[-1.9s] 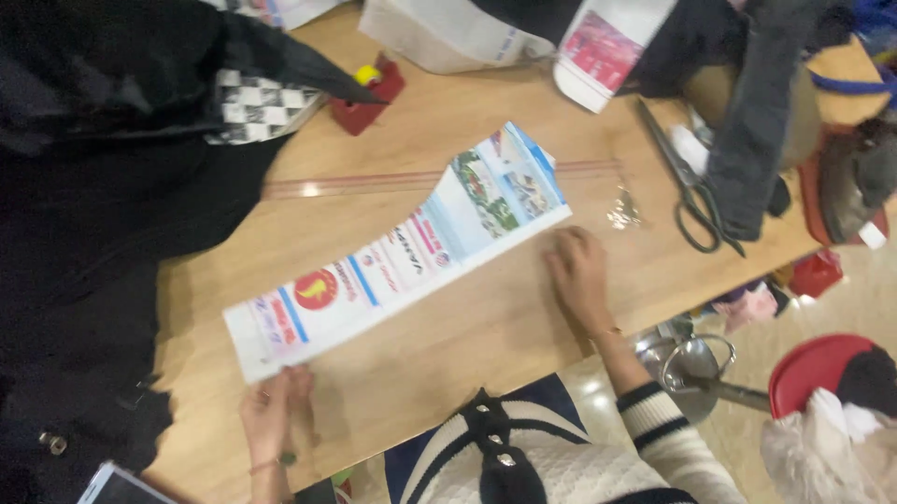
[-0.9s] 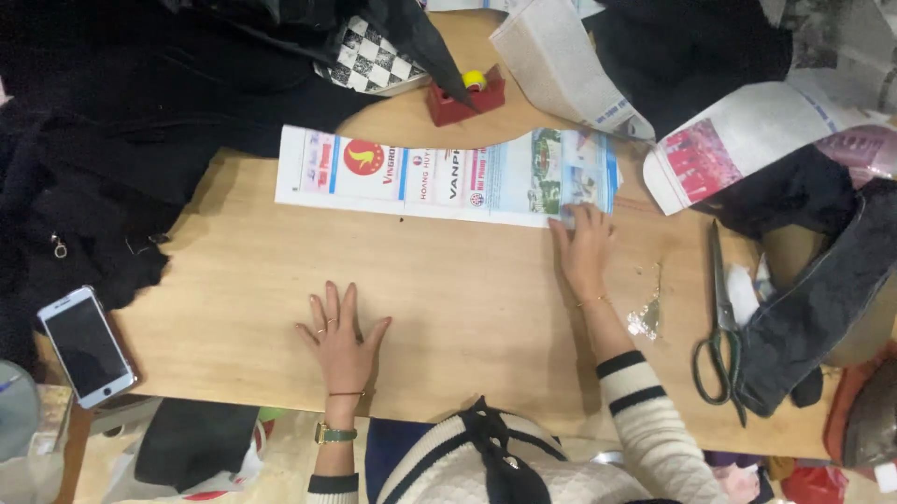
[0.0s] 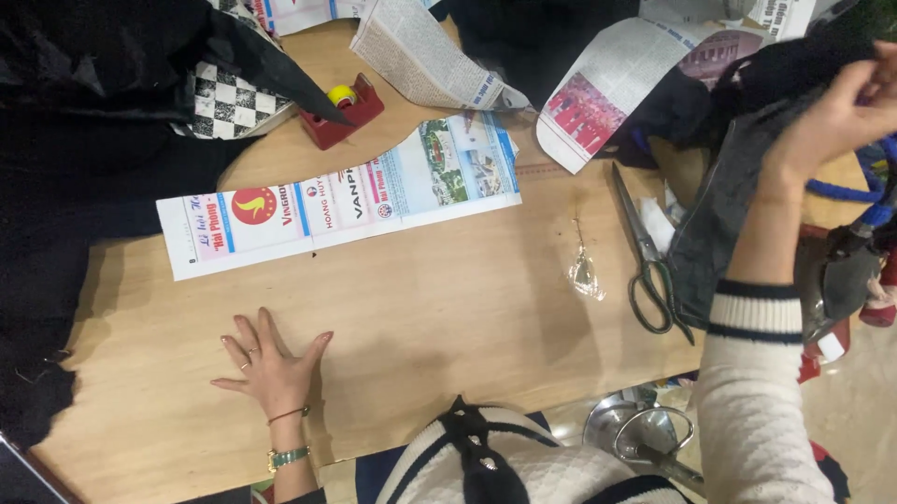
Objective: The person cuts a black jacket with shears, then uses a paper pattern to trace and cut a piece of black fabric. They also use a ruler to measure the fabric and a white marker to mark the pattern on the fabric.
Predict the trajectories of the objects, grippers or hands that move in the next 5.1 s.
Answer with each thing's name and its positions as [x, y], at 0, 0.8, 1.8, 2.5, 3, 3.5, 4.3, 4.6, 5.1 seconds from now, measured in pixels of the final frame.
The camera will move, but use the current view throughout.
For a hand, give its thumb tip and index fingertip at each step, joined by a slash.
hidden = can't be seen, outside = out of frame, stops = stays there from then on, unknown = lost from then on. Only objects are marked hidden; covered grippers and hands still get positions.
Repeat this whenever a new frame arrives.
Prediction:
long black fabric scrap: [820, 70] [385, 329] [370, 328] [400, 315] [380, 315] [342, 333] [432, 279] [431, 281] [433, 292]
left hand: [329, 335]/[261, 310] [329, 332]/[312, 320] [125, 383]/[128, 395] [382, 351]/[371, 333] [338, 338]/[339, 333] [192, 341]/[180, 331] [460, 305]/[465, 281] [429, 315]/[432, 290] [462, 359]/[464, 326]
right hand: [858, 67]/[885, 43] [433, 356]/[440, 323] [609, 297]/[610, 276] [458, 338]/[452, 321] [418, 367]/[414, 334] [481, 335]/[487, 308] [497, 352]/[489, 324] [559, 355]/[559, 340] [574, 396]/[589, 390]

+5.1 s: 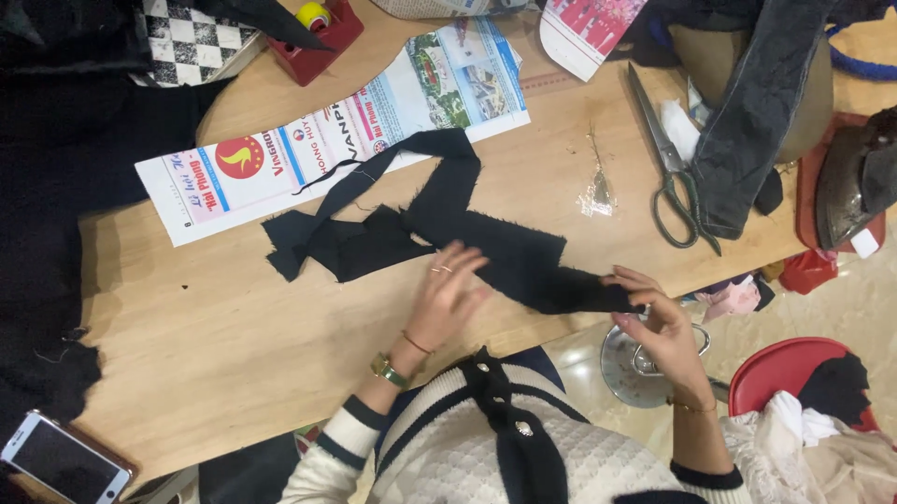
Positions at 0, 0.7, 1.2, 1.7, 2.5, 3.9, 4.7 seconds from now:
long black fabric scrap: [448, 227] [412, 231] [418, 218] [405, 221] [404, 232] [356, 226] [370, 223]
left hand: [487, 292]/[484, 259] [437, 223]/[434, 240] [424, 223]/[425, 224] [422, 219]/[409, 212] [404, 221]/[395, 205] [376, 223]/[368, 195] [487, 279]/[477, 242]
right hand: [606, 317]/[622, 309] [486, 204]/[478, 187] [523, 235]/[523, 226] [511, 258]/[505, 239] [489, 302]/[488, 295] [434, 175]/[435, 156] [452, 168]/[434, 159]

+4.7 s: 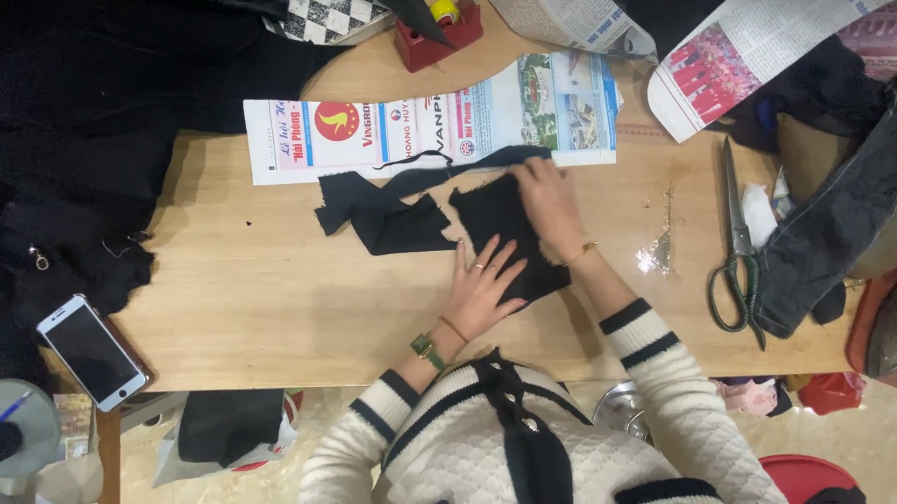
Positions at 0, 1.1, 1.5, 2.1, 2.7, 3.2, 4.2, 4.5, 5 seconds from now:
long colorful newspaper pattern: [435, 126] [439, 121] [443, 116] [450, 115] [362, 240] [383, 301] stops
long black fabric scrap: [474, 214] [540, 206] [540, 206] [540, 206] [540, 206] [540, 206] [515, 195] [542, 222] [574, 239]
left hand: [525, 300]/[526, 263] [335, 152]/[284, 145] [338, 143]/[279, 140] [307, 146]/[252, 135] [233, 209]/[205, 176] [418, 254]/[410, 228] [502, 305]/[497, 286] [488, 296]/[486, 297] [449, 280]/[455, 292]
right hand: [523, 185]/[509, 171] [604, 83]/[630, 83] [601, 68]/[607, 59] [581, 85]/[568, 68] [506, 283]/[486, 271] [527, 250]/[531, 228] [570, 296]/[573, 282] [577, 278]/[596, 265] [526, 291]/[525, 286]

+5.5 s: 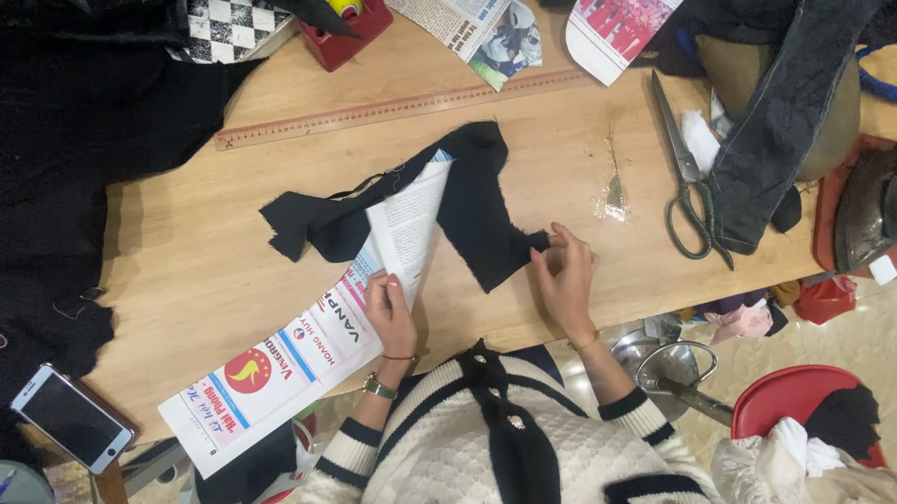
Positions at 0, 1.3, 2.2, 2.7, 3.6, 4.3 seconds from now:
long colorful newspaper pattern: [345, 311] [287, 234] [280, 239] stops
long black fabric scrap: [460, 200] [434, 189] [434, 190] [431, 182] [455, 209] [464, 230]
left hand: [387, 278]/[400, 288] [402, 147]/[417, 127] [438, 181]/[429, 183] [450, 199]/[444, 203] [429, 175]/[433, 182] [451, 187]/[444, 179]
right hand: [533, 251]/[550, 226] [468, 138]/[466, 131] [465, 134]/[462, 129] [508, 143]/[504, 121] [513, 245]/[512, 231] [534, 292]/[525, 280]

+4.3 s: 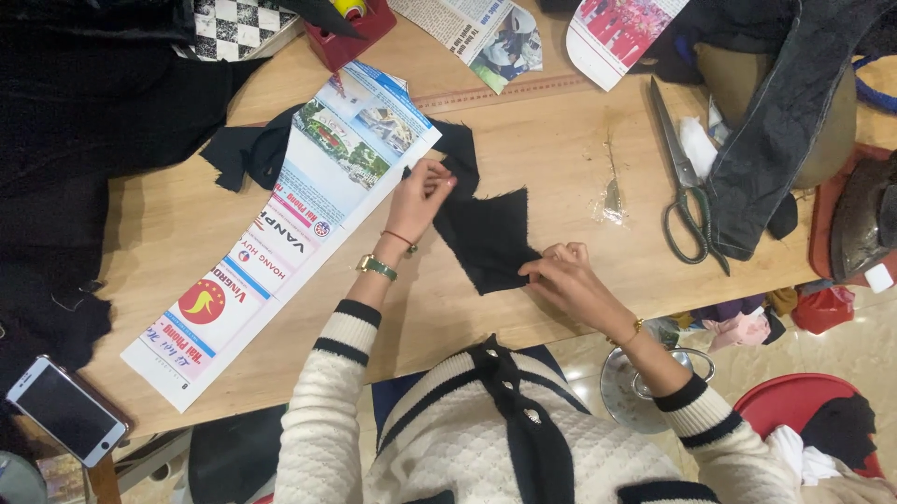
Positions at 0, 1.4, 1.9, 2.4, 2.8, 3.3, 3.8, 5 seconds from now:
long black fabric scrap: [462, 210] [460, 213] [445, 205] [447, 210] [447, 207] [441, 203] [443, 203] [451, 180]
left hand: [451, 180]/[444, 173] [445, 234]/[441, 231] [489, 310]/[493, 305] [439, 232]/[437, 225] [434, 225]/[430, 211] [457, 275]/[454, 260] [425, 221]/[418, 207] [334, 216]/[340, 189]
right hand: [532, 286]/[523, 274] [509, 294]/[511, 281] [521, 285]/[525, 276] [479, 231]/[485, 191] [478, 213]/[480, 181] [503, 268]/[504, 255] [468, 210]/[470, 169] [438, 226]/[431, 188]

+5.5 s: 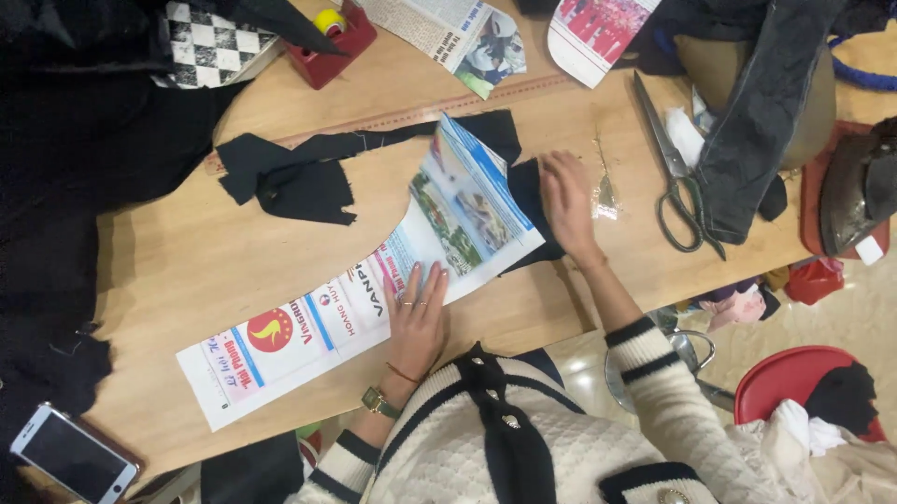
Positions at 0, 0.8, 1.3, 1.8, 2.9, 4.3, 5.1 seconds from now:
long colorful newspaper pattern: [373, 290] [369, 277] [373, 274] [367, 276] [363, 283] [328, 301] [327, 306]
long black fabric scrap: [469, 147] [456, 144] [458, 146] [459, 146] [434, 138] stops
left hand: [443, 301]/[449, 273] [435, 299]/[443, 268] [494, 276]/[498, 249] [503, 280]/[509, 245] [496, 259]/[509, 249] [107, 355]/[60, 358] [137, 443]/[85, 489]
right hand: [545, 178]/[542, 158] [547, 259]/[542, 249] [552, 256]/[547, 245] [554, 257]/[548, 246] [531, 205]/[524, 192] [455, 241]/[451, 224] [463, 245]/[458, 228]

